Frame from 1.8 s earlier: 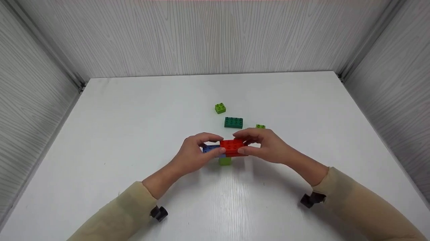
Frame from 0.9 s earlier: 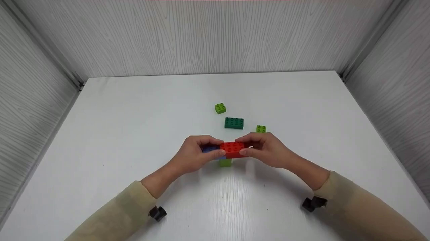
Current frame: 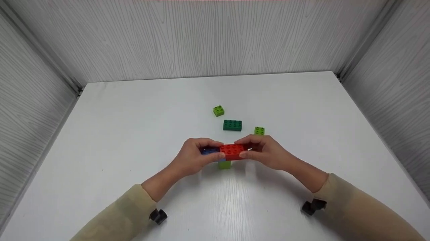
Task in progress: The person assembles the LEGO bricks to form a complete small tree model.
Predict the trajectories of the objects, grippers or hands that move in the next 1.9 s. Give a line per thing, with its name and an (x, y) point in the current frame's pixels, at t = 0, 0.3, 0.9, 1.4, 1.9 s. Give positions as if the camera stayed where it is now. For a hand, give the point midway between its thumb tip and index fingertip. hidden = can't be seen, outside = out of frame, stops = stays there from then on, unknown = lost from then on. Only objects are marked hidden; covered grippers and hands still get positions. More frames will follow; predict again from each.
right hand: (234, 146) (233, 146) (250, 126) (258, 121) (256, 127)

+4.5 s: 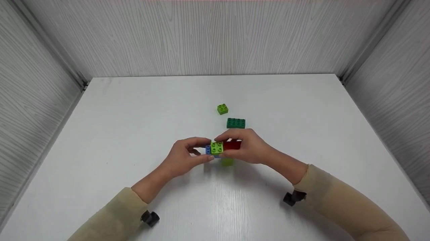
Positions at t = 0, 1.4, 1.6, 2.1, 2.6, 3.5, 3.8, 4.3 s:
left hand: (210, 146) (213, 145) (213, 145) (213, 144) (209, 118) (229, 115) (229, 118) (221, 116)
right hand: (215, 145) (218, 146) (223, 144) (239, 144) stops

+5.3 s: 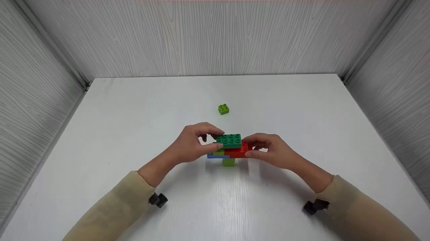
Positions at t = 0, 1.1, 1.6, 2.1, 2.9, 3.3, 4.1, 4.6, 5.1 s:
left hand: (220, 137) (223, 141) (222, 140) (222, 140) (222, 141) (222, 142) (222, 140) (217, 112) (219, 101)

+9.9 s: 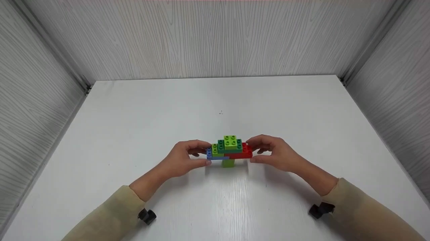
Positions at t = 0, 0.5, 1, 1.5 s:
LEGO tree model with lime trunk: (228, 157) (230, 152) (233, 130) (233, 126)
red 2x4 brick: (238, 153) (237, 147) (239, 124) (238, 121)
lime green 2x2 brick: (216, 151) (218, 146) (223, 123) (224, 120)
dark green 2x4 brick: (230, 150) (230, 141) (234, 118) (233, 116)
lime green 2x2 brick: (230, 142) (230, 133) (234, 112) (233, 111)
left hand: (208, 151) (209, 145) (215, 127) (216, 124)
right hand: (245, 148) (246, 144) (248, 128) (246, 123)

